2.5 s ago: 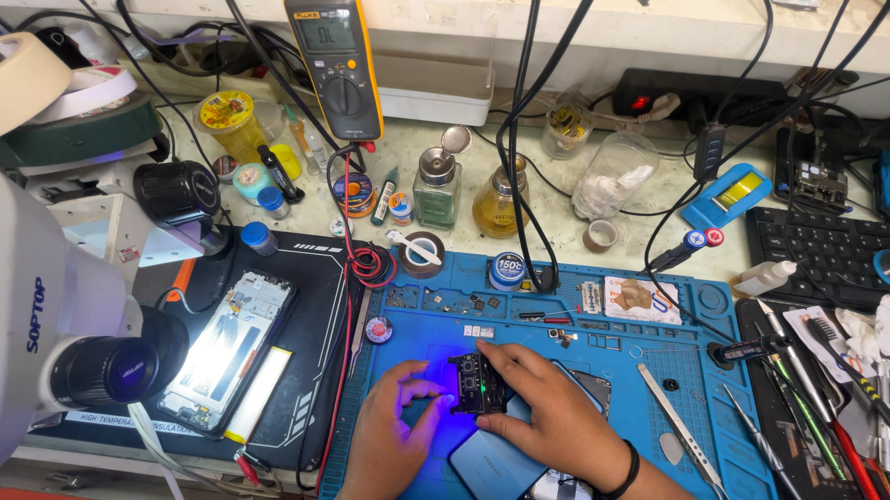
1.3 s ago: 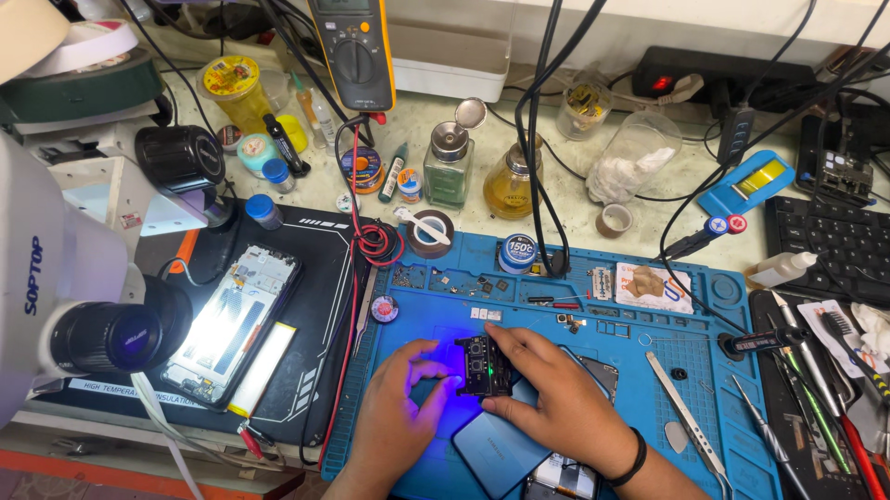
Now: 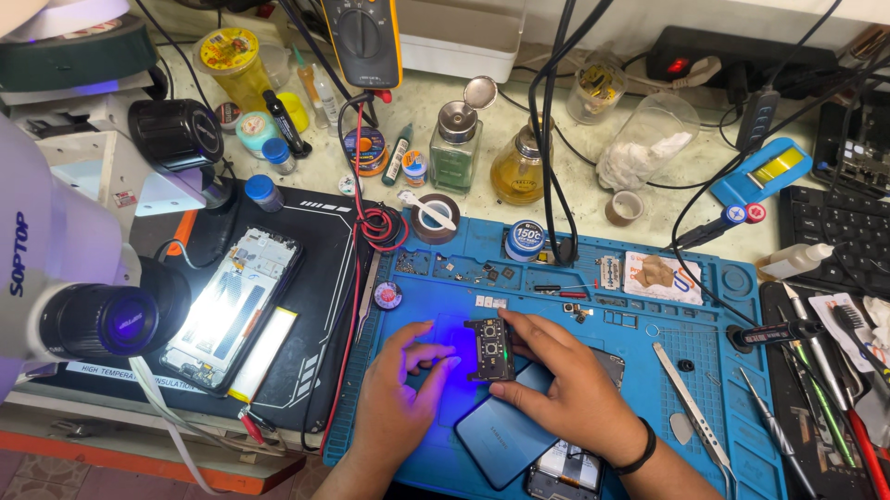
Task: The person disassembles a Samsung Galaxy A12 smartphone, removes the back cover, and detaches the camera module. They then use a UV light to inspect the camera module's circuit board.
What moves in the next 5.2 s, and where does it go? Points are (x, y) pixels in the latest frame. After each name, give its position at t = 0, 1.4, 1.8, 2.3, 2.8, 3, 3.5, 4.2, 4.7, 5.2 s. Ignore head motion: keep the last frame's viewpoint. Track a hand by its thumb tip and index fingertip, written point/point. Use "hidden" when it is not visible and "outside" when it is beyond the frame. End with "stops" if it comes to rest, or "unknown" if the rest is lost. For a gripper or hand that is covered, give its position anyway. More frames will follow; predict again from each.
small black UV lamp: (492, 349) (477, 363) (476, 360) (490, 349) (486, 346) (482, 347) (467, 358) stops
left hand: (450, 364)/(426, 324) (449, 373)/(438, 329) (452, 375)/(439, 330) (448, 368)/(431, 330) (447, 371)/(431, 324) (445, 370)/(428, 324) (449, 376)/(433, 323) stops
right hand: (493, 393)/(501, 313) (484, 400)/(480, 325) (483, 403)/(479, 322) (501, 390)/(492, 311) (495, 385)/(490, 309) (493, 387)/(488, 309) (482, 393)/(476, 317) (474, 397)/(467, 317) (469, 397)/(465, 314) (469, 397)/(445, 355)

